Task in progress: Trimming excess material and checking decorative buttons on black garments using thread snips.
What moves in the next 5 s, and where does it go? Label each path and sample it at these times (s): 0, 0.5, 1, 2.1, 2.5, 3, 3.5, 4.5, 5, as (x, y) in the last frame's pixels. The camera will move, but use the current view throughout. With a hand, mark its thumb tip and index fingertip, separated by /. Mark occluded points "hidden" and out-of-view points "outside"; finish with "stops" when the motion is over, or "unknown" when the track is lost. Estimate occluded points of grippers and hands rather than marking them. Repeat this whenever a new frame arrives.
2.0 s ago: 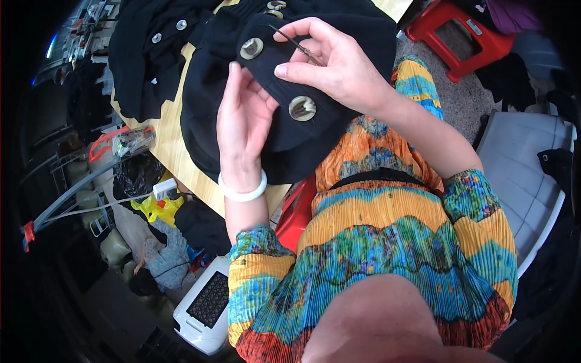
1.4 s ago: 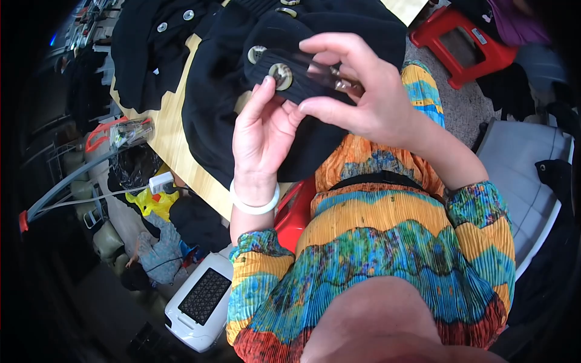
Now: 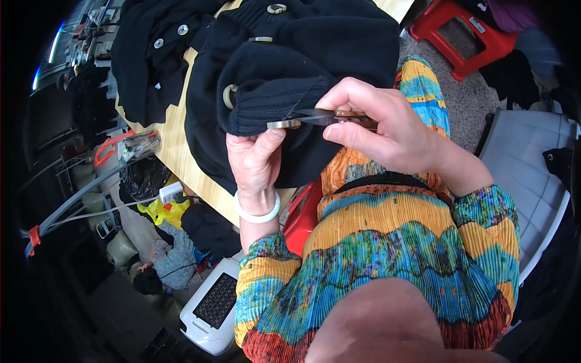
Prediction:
thread snips: (332, 117) (329, 122) (354, 95) (313, 89) (302, 70) outside hidden hidden hidden
black buttoned cardigan: (286, 82) (287, 84) (283, 80) (279, 92) (272, 87) (226, 85) (222, 70) (139, 120) outside
left hand: (277, 133)/(267, 100) (289, 134)/(277, 105) (285, 141)/(282, 107) (214, 63)/(199, 39) (172, 15)/(173, 8) unknown
right hand: (329, 134)/(334, 116) (329, 137)/(332, 121) (335, 120)/(325, 80) (320, 92)/(314, 77) (301, 91)/(299, 52) (153, 48)/outside unknown

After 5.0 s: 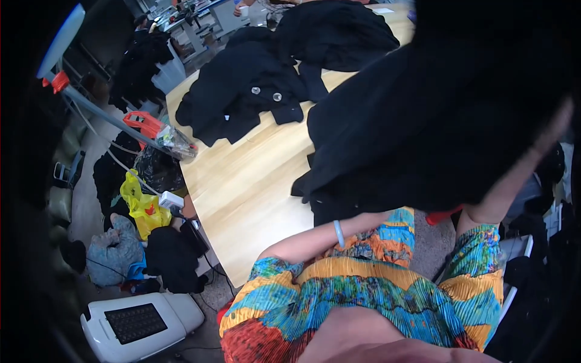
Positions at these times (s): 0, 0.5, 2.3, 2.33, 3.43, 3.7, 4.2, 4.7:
thread snips: hidden hidden (466, 194) (473, 201) hidden hidden hidden (519, 308)
black buttoned cardigan: (427, 123) (382, 175) hidden hidden hidden hidden hidden hidden
black buttoned cardigan: hidden hidden hidden hidden (510, 325) (519, 320) (518, 302) (513, 285)
left hand: (409, 215)/(411, 208) (285, 252)/(287, 244) (396, 171)/(411, 158) (396, 171)/(411, 157) (402, 169)/(413, 154) (449, 211)/(445, 211) (477, 251)/(487, 255) (445, 244)/(457, 247)
right hand: (553, 100)/(544, 82) (500, 124)/(502, 114) (463, 194)/(454, 193) (474, 204)/(465, 202) (518, 329)/(516, 336) (521, 276)/(520, 277) (505, 281)/(505, 277) (520, 297)/(517, 298)

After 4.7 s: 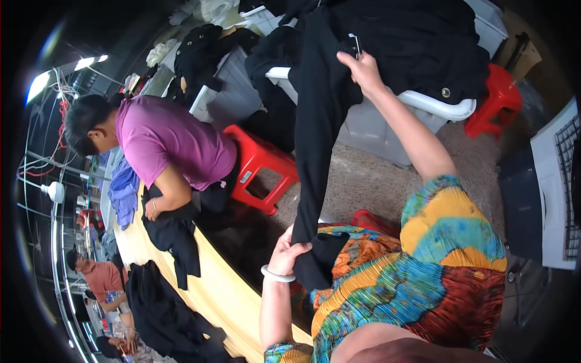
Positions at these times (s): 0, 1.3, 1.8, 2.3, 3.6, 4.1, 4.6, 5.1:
thread snips: (357, 47) (253, 184) (209, 287) outside (231, 347) (232, 324) (263, 353) (240, 347)
black buttoned cardigan: (331, 82) (201, 305) outside outside (289, 352) (280, 360) (278, 358) (278, 355)
left hand: (312, 245)/(311, 217) (169, 344)/(160, 340) unknown
right hand: (343, 56)/(346, 58) (249, 197)/(246, 192) outside/(144, 340) unknown

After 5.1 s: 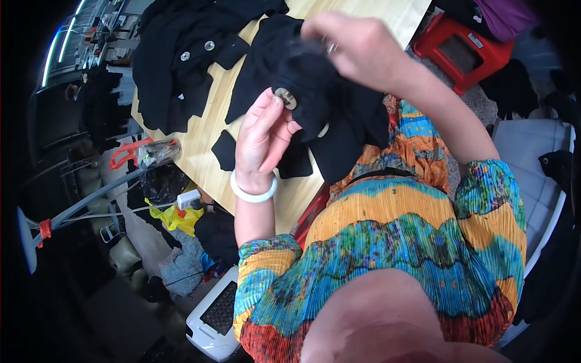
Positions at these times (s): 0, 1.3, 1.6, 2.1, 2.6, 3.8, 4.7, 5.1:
thread snips: (327, 45) (333, 88) (330, 95) (393, 28) (310, 55) (336, 55) (342, 74) (339, 119)
black buttoned cardigan: (310, 95) (313, 92) (314, 90) (312, 99) (317, 107) (307, 103) (307, 98) (312, 90)
left hand: (281, 99)/(292, 88) (275, 122)/(274, 96) (279, 120)/(281, 97) (254, 123)/(267, 97) (244, 67)/(265, 60) (249, 118)/(274, 88) (271, 123)/(272, 96) (277, 129)/(272, 98)
right hand: (325, 40)/(314, 32) (324, 100)/(330, 90) (325, 108)/(319, 74) (355, 24)/(350, 12) (293, 78)/(288, 49) (310, 76)/(304, 57) (326, 84)/(329, 58) (326, 138)/(325, 108)

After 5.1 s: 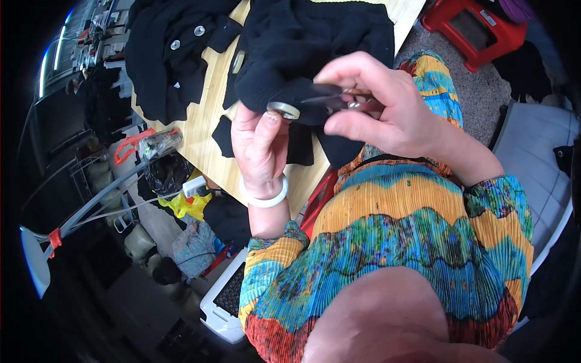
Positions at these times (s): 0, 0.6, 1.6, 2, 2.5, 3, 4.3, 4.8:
thread snips: (345, 101) (331, 94) (313, 85) (357, 46) (321, 110) (360, 74) (340, 85) (360, 47)
black buttoned cardigan: (310, 65) (313, 69) (314, 70) (307, 77) (316, 70) stops
left hand: (269, 116)/(262, 77) (281, 97)/(279, 98) (281, 96)/(295, 85) (253, 118)/(264, 81) (278, 101)/(288, 97) (275, 119)/(274, 83) (279, 117)/(284, 79) (273, 106)/(284, 73)
right hand: (329, 126)/(327, 88) (332, 107)/(333, 85) (307, 93)/(292, 81) (344, 59)/(341, 28) (322, 103)/(322, 94) (344, 95)/(348, 59) (324, 109)/(321, 66) (331, 56)/(326, 33)

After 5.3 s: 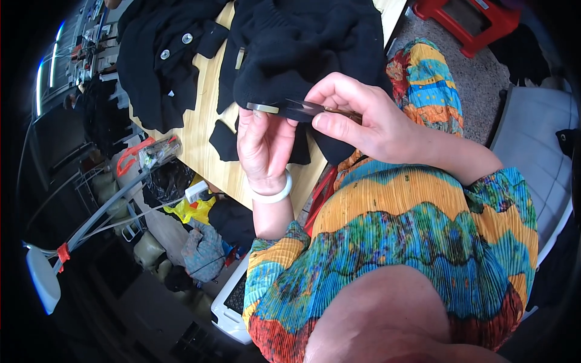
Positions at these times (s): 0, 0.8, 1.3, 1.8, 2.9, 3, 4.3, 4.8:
thread snips: (320, 111) (336, 83) (304, 83) (333, 108) (319, 112) (319, 112) (323, 61) (302, 56)
black buttoned cardigan: (304, 64) (300, 67) (302, 65) (305, 62) (304, 66) (304, 66) (298, 73) (296, 77)
left hand: (253, 113)/(252, 80) (264, 118)/(261, 81) (277, 106)/(290, 76) (264, 107)/(269, 74) (269, 123)/(270, 84) (270, 123)/(272, 84) (230, 78)/(240, 61) (274, 112)/(269, 98)
right hand: (315, 126)/(315, 109) (318, 105)/(313, 77) (310, 78)/(297, 70) (334, 120)/(330, 103) (320, 124)/(323, 112) (319, 125)/(322, 112) (318, 73)/(304, 48) (285, 79)/(282, 56)

